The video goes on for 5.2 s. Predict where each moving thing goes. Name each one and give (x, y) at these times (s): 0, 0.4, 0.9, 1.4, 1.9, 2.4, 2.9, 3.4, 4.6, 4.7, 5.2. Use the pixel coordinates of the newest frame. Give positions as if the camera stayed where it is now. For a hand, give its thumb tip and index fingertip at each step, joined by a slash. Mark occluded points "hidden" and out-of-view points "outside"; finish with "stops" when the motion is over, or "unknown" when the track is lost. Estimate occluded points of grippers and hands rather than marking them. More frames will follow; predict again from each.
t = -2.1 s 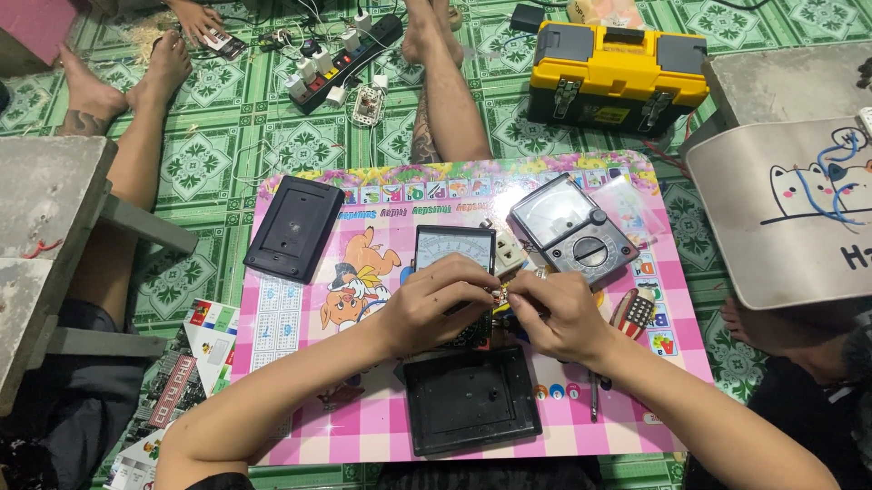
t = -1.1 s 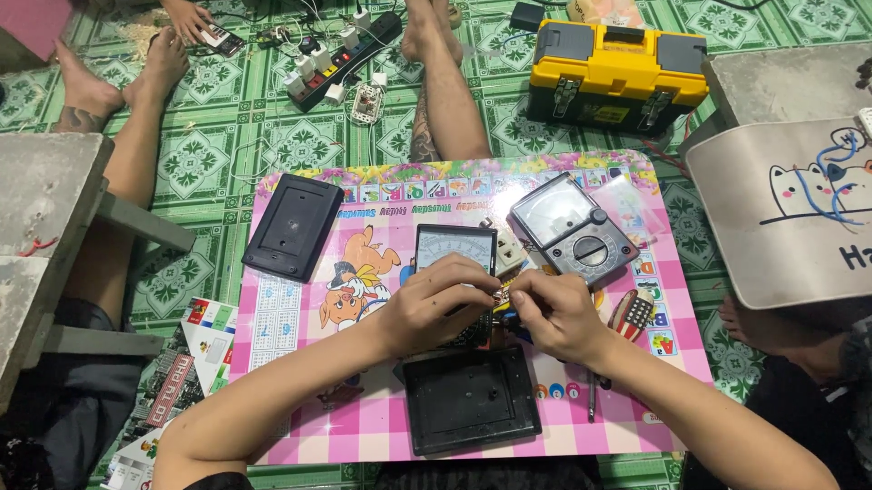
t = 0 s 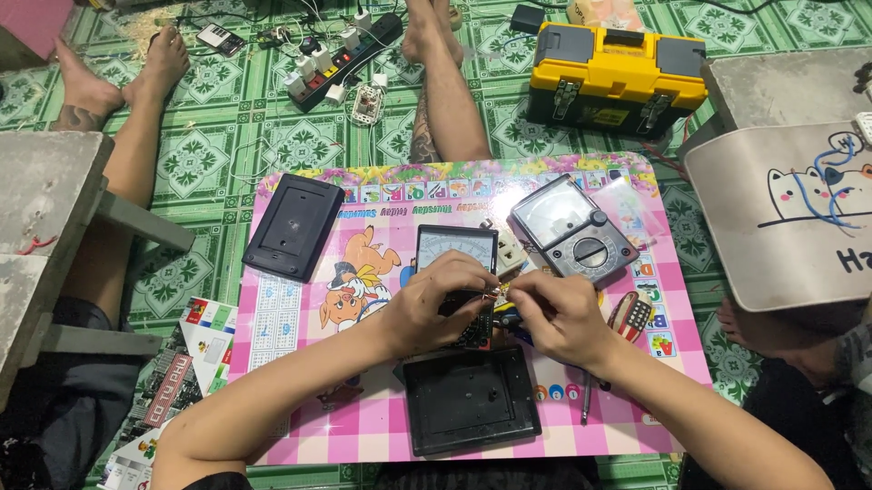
small brass meter mechanism: (497, 290) (488, 282) (492, 288) (491, 289) (494, 288) (493, 293) (485, 278) (469, 253) (457, 244) (457, 248) (462, 254)
metal screwdriver shaft: (587, 388) (587, 388) (587, 388) (587, 388) (587, 388) (587, 388) (587, 388) (590, 349) (507, 246) (508, 255) (516, 264)
left hand: (493, 294)/(490, 286) (483, 286)/(478, 264) (485, 288)/(492, 257) (487, 294)/(489, 260) (492, 293)/(483, 259) (490, 293)/(486, 267) (486, 286)/(480, 262) (464, 262)/(452, 234) (456, 252)/(458, 233) (457, 251)/(458, 235) (469, 257)/(467, 244)
right hand: (514, 289)/(503, 293) (511, 291)/(523, 314) (502, 297)/(497, 281) (500, 293)/(496, 288) (503, 293)/(500, 287) (500, 302)/(499, 293) (516, 285)/(513, 267) (614, 318)/(609, 317) (532, 257)/(518, 245) (526, 260)/(515, 249) (532, 267)/(518, 260)

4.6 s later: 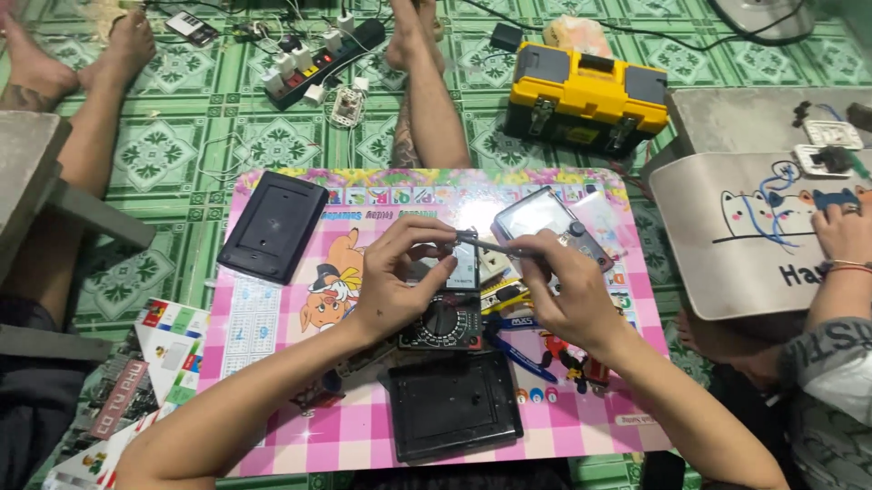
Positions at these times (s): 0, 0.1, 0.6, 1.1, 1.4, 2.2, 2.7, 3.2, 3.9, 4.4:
small brass meter mechanism: (454, 246) (454, 250) (458, 257) (473, 265) stops
metal screwdriver shaft: (505, 249) (505, 259) (513, 268) (522, 274) stops
left hand: (452, 254)/(456, 236) (453, 254)/(455, 238) (465, 260)/(464, 247) (470, 268)/(476, 271) (469, 269)/(473, 274) (467, 267)/(477, 271) (464, 265)/(478, 270) (470, 267)/(477, 268) stops
right hand: (523, 262)/(510, 250) (516, 265)/(507, 254) (523, 272)/(511, 264) (533, 275)/(518, 270) (534, 276)/(519, 275) stops

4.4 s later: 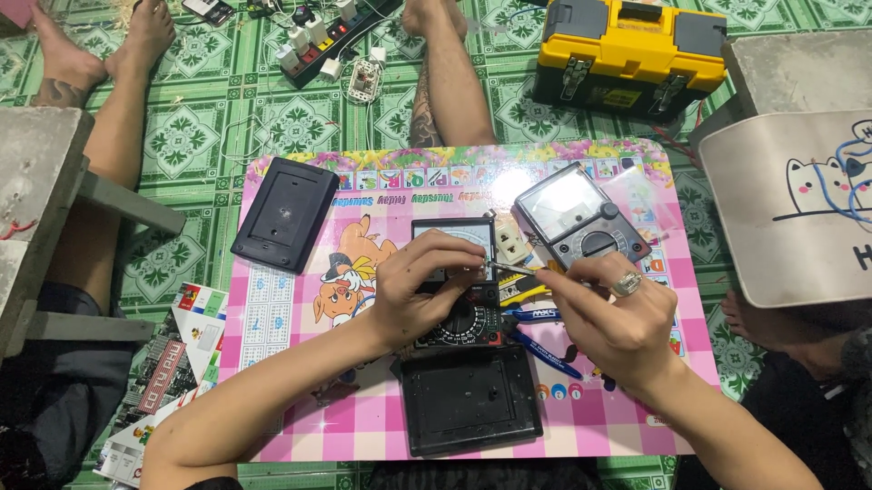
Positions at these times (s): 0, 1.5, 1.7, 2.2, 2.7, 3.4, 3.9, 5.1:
small brass meter mechanism: (481, 267) (504, 290) (506, 290) (507, 291) (501, 288) (495, 282) (487, 273) (457, 236)
metal screwdriver shaft: (535, 274) (566, 334) (565, 333) (565, 331) (564, 336) (572, 355) (574, 340) (548, 261)
left hand: (483, 267)/(487, 263) (495, 298)/(493, 279) (498, 299)/(497, 280) (501, 299)/(500, 284) (495, 291)/(494, 275) (493, 286)/(488, 270) (484, 279)/(474, 248) (453, 241)/(441, 202)
right hand: (560, 271)/(540, 273) (517, 297)/(512, 294) (521, 294)/(517, 292) (524, 288)/(516, 285) (519, 296)/(512, 291) (519, 310)/(514, 302) (527, 294)/(522, 289) (557, 282)/(552, 264)

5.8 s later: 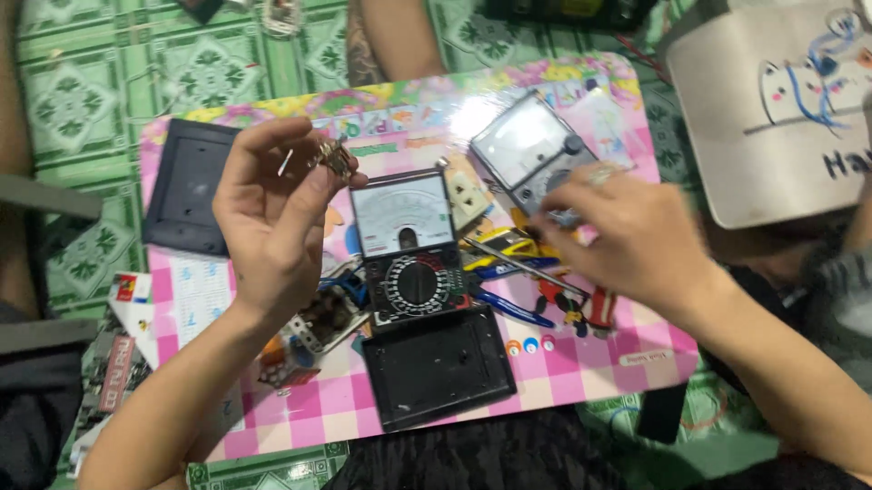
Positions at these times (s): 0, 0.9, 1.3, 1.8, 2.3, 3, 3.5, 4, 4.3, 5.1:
small brass meter mechanism: (332, 158) (331, 172) (371, 233) (400, 279) (404, 288) (403, 299) (402, 294) (400, 271) (393, 251) (397, 244)
left hand: (327, 172)/(306, 130) (345, 197)/(315, 138) (385, 261)/(361, 202) (398, 288)/(376, 253) (401, 297)/(363, 250) (406, 305)/(369, 256) (406, 299)/(366, 246) (402, 281)/(368, 227) (387, 260)/(358, 212) (391, 258)/(368, 211)
right hand: (533, 220)/(544, 219) (447, 154)/(444, 145) (442, 238)/(437, 212) (428, 290)/(433, 266) (425, 295)/(432, 271) (419, 305)/(430, 287) (416, 301)/(428, 279) (422, 298)/(437, 265) (422, 309)/(443, 282) (424, 269)/(424, 234)

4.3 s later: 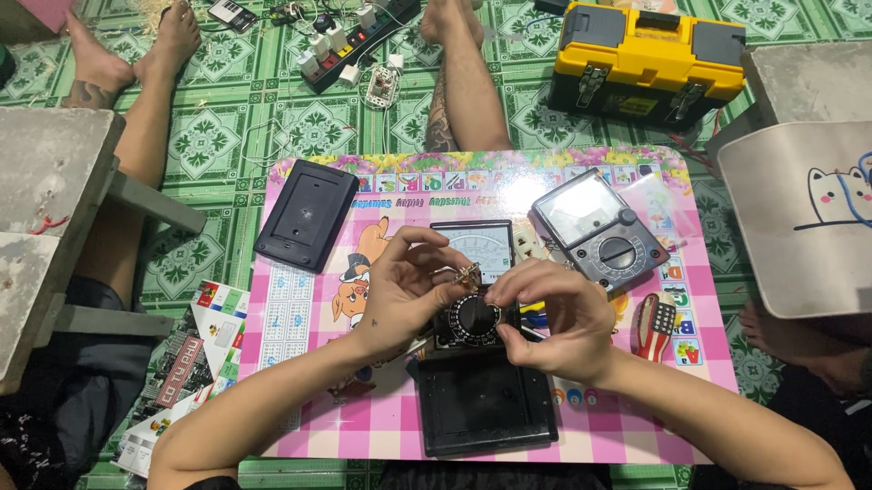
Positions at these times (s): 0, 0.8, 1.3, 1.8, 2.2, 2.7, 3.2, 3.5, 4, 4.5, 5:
small brass meter mechanism: (467, 278) (470, 274) (474, 287) (480, 290) (481, 292) (476, 289) (479, 287) stops
left hand: (462, 285)/(444, 243) (464, 285)/(449, 244) (474, 300)/(456, 255) (481, 309)/(458, 256) (482, 307)/(461, 240) (477, 303)/(454, 234) (479, 304)/(462, 248) (489, 308)/(469, 250) (476, 288)/(462, 244) (477, 281)/(473, 268) (486, 302)/(479, 273)
right hand: (489, 326)/(514, 302) (493, 295)/(499, 265) (489, 305)/(496, 277) (485, 307)/(499, 241) (491, 306)/(510, 249) (488, 307)/(507, 248) (484, 308)/(494, 241) (487, 311)/(495, 241) (489, 297)/(506, 223) (485, 295)/(489, 264) (486, 300)/(491, 260)

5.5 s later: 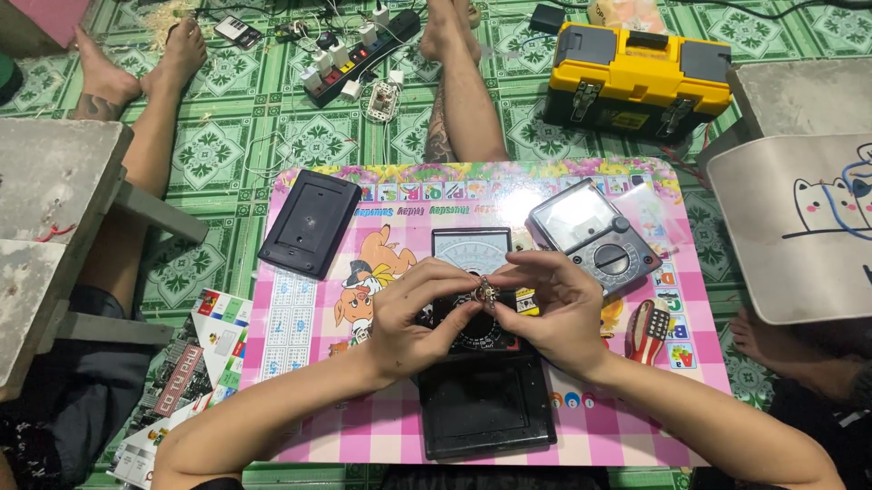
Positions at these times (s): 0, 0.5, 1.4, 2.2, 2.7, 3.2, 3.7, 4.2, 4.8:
small brass meter mechanism: (486, 293) (485, 303) (485, 309) (479, 321) (472, 327) (476, 323) (491, 285) (498, 272) (495, 278)
left hand: (481, 298)/(479, 286) (481, 308)/(480, 293) (483, 312)/(482, 301) (473, 324)/(479, 302) (465, 334)/(473, 312) (472, 327)/(474, 309) (478, 297)/(481, 271) (478, 291)/(478, 270) (478, 293)/(476, 264)
right hand: (485, 311)/(504, 254) (482, 317)/(505, 265) (483, 319)/(509, 277) (483, 335)/(496, 311) (477, 338)/(489, 316) (478, 330)/(486, 312) (494, 300)/(505, 254) (497, 291)/(507, 248) (496, 293)/(502, 255)

